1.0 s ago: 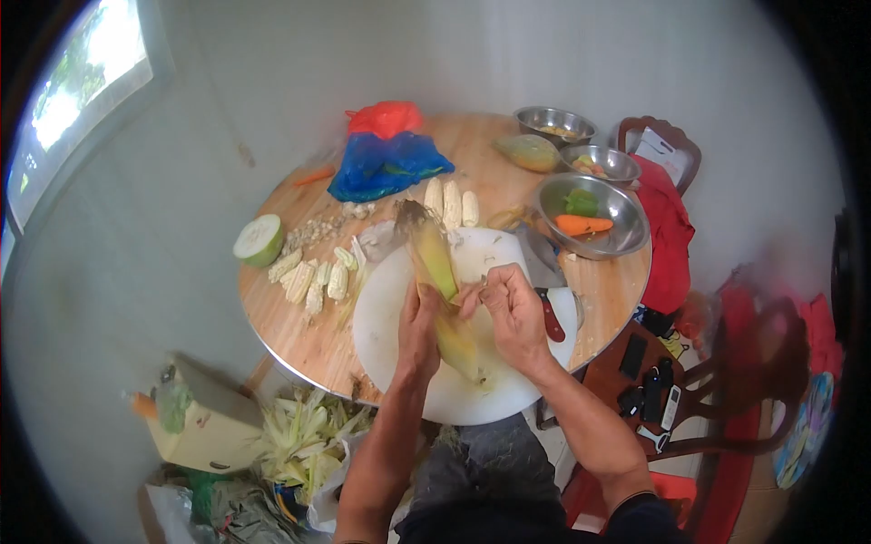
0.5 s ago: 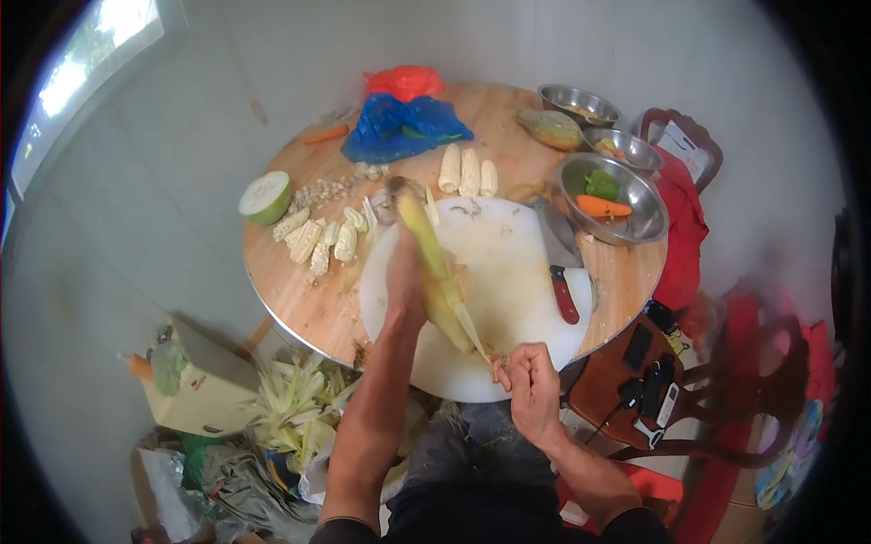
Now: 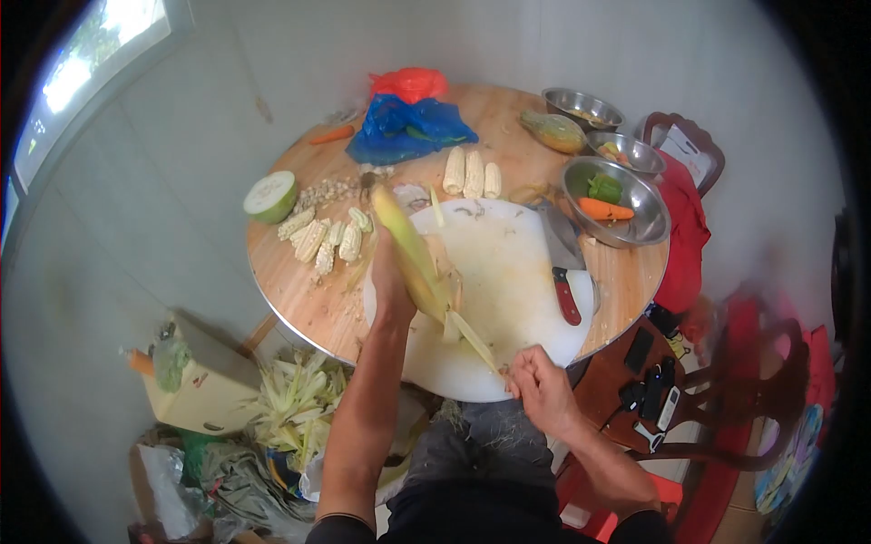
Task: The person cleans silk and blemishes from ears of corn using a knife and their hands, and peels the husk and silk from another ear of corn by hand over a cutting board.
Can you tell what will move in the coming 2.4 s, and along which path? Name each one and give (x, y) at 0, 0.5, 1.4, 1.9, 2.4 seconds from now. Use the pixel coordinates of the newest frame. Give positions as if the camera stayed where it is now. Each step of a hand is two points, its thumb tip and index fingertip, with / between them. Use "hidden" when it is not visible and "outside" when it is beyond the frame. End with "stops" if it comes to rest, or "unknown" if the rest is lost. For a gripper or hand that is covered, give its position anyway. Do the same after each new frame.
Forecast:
ear of corn in husk: (416, 264) (443, 257) (436, 262) (448, 256) (466, 259)
left hand: (382, 230)/(414, 233) (449, 244)/(444, 227) (416, 242)/(422, 218) (460, 260)/(446, 211) (474, 260)/(461, 211)
right hand: (514, 370)/(516, 367) (471, 270)/(472, 276) (480, 264)/(489, 236) (468, 209)/(466, 203) (484, 206)/(481, 207)

